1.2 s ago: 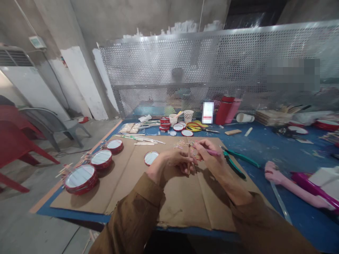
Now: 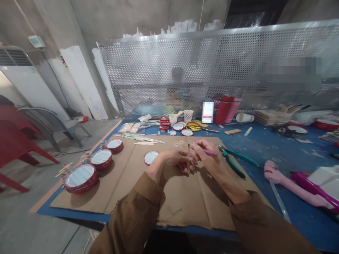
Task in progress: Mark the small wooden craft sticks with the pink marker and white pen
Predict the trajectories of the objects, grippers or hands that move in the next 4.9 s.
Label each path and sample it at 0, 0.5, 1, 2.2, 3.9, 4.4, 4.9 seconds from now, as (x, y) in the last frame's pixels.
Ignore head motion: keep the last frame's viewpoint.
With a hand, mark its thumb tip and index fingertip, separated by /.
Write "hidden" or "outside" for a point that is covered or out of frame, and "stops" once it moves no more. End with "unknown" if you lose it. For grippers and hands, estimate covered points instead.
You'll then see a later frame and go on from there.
pink pen-shaped tool: (206, 151) (207, 150) (209, 149) (217, 148) (208, 151) stops
right hand: (192, 143)/(194, 150) (194, 142)/(195, 148) (194, 141)/(196, 147) (202, 137)/(202, 141) (198, 142)/(192, 151) stops

